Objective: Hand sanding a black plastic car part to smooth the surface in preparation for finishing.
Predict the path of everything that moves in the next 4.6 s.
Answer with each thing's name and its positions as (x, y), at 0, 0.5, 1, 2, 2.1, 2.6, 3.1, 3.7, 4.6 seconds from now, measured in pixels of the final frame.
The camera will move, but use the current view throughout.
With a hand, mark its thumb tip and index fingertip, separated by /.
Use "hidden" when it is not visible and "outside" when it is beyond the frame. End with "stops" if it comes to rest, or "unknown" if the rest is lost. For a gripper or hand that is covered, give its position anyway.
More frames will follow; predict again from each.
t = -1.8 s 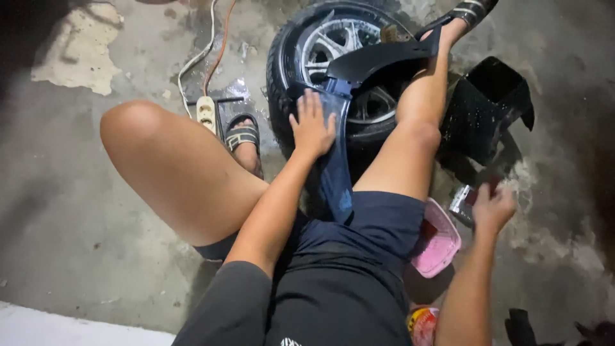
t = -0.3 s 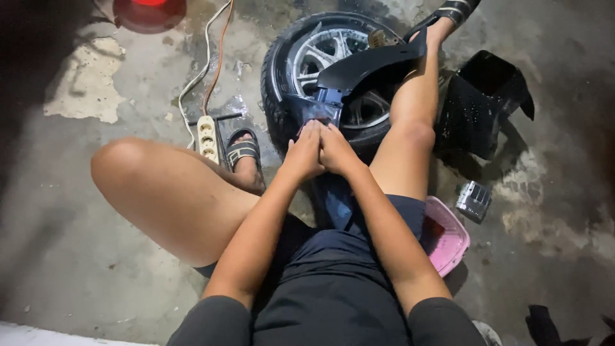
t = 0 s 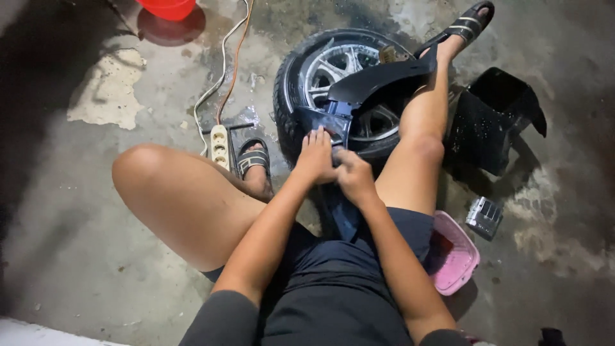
small dark red sandpaper piece: (321, 135) (321, 136) (319, 123) (312, 114) (316, 123) (319, 132) (315, 130) (314, 126) (320, 129)
left hand: (343, 173)/(325, 133) (349, 153)/(330, 134) (342, 135)/(321, 119) (342, 129)/(317, 110) (345, 143)/(320, 122) (349, 149)/(320, 128) (349, 149)/(320, 128) (347, 142)/(320, 123) (356, 147)/(323, 126)
right hand: (342, 165)/(331, 154) (350, 153)/(339, 163) (343, 157)/(334, 167) (344, 155)/(334, 168) (344, 154)/(335, 167) (345, 160)/(336, 169) (345, 155)/(335, 163) (342, 155)/(334, 169) (340, 162)/(338, 166)

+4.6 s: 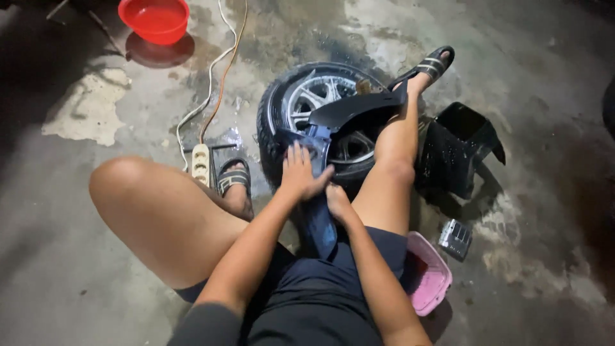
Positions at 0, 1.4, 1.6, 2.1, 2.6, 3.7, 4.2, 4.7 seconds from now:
small dark red sandpaper piece: (301, 152) (296, 139) (295, 141) (288, 138) (301, 146) (300, 150) (303, 158) (305, 164)
left hand: (335, 169)/(304, 149) (326, 157)/(298, 136) (326, 160)/(298, 138) (321, 151)/(292, 135) (338, 160)/(303, 142) (336, 166)/(306, 147) (340, 174)/(306, 155) (341, 181)/(306, 160)

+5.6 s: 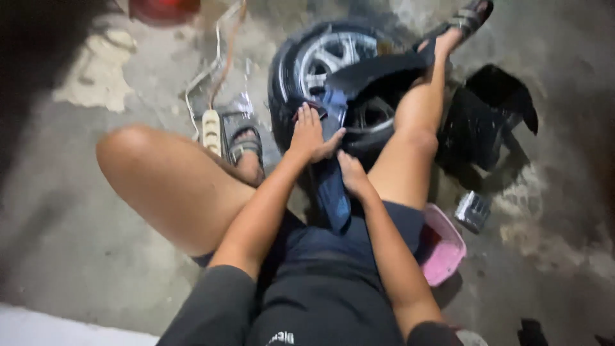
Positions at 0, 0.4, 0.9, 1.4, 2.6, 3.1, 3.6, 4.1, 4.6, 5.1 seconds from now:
small dark red sandpaper piece: (311, 112) (310, 108) (308, 106) (306, 109) (309, 111) (307, 110) (307, 111) (308, 121) (307, 120) (308, 127)
left hand: (344, 133)/(312, 110) (343, 127)/(311, 105) (342, 127)/(311, 103) (337, 127)/(310, 106) (338, 129)/(309, 109) (338, 124)/(310, 105) (336, 129)/(309, 108) (337, 135)/(311, 116) (336, 136)/(311, 116) (340, 149)/(311, 124)

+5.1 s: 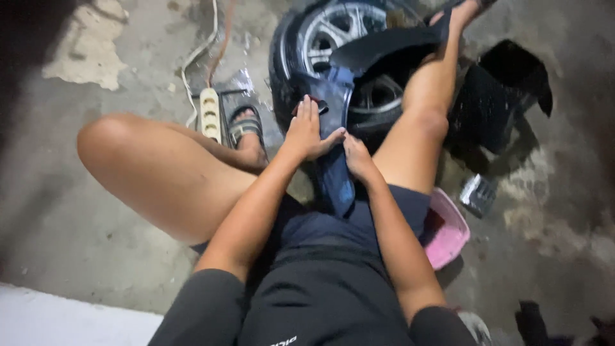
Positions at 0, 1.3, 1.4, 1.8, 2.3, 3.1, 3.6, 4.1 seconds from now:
small dark red sandpaper piece: (310, 107) (315, 107) (315, 108) (322, 112) (319, 109) (309, 80) (311, 80) (311, 89)
left hand: (344, 130)/(314, 103) (316, 105)/(312, 104) (316, 108)/(312, 107) (325, 119)/(328, 112) (349, 136)/(332, 104) (344, 104)/(319, 73) (349, 107)/(319, 75) (352, 113)/(319, 84)

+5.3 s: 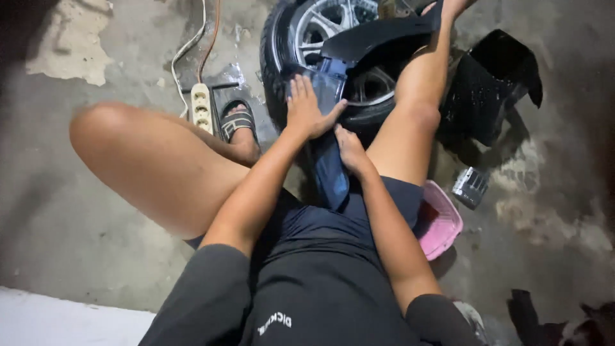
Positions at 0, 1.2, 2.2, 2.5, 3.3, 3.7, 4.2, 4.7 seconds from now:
small dark red sandpaper piece: (299, 87) (292, 73) (298, 75) (297, 76) (297, 76) (290, 68) (297, 70) (296, 77)
left hand: (347, 104)/(304, 78) (336, 88)/(294, 65) (346, 100)/(303, 71) (343, 97)/(301, 73) (343, 89)/(300, 71) (329, 77)/(293, 62) (337, 76)/(296, 62) (338, 74)/(294, 70)

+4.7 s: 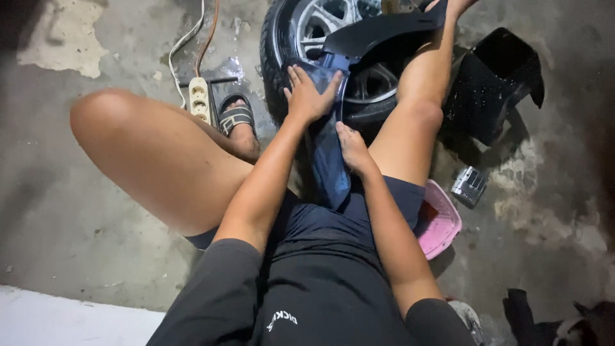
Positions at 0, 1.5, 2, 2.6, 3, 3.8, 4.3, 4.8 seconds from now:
small dark red sandpaper piece: (298, 76) (300, 78) (302, 79) (304, 76) (299, 73) (301, 71) (309, 81) (290, 72)
left hand: (342, 74)/(296, 68) (346, 97)/(309, 71) (349, 102)/(310, 77) (348, 96)/(308, 72) (347, 91)/(305, 68) (347, 91)/(308, 70) (351, 99)/(314, 73) (336, 85)/(298, 68)
right hand: (338, 119)/(327, 132) (336, 132)/(331, 127) (333, 134)/(332, 139) (338, 128)/(331, 141) (336, 124)/(333, 138) (340, 131)/(335, 130) (336, 135)/(333, 130) (336, 123)/(329, 139)

